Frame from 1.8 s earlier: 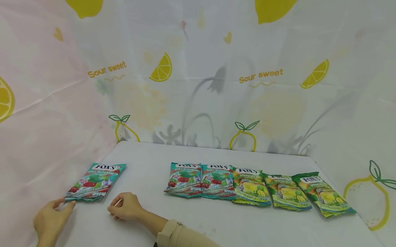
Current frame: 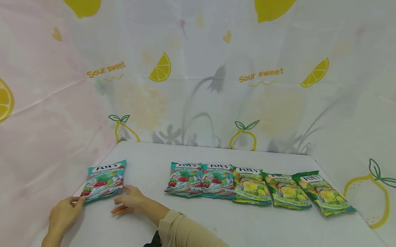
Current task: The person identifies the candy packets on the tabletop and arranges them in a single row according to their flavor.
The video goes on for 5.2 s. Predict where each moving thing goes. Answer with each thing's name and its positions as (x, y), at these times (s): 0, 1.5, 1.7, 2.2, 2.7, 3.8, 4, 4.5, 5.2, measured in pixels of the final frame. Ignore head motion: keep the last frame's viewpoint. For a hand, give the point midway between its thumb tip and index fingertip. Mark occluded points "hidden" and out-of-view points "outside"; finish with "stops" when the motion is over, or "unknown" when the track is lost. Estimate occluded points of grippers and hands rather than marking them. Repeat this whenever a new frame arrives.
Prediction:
teal Fox's mint candy packet: (104, 181) (116, 184) (120, 184) (130, 181) (137, 175) (148, 176) (149, 177) stops
right hand: (112, 195) (130, 190) (131, 194) (136, 195) (143, 188) (154, 186) (155, 186) (159, 191) (156, 192)

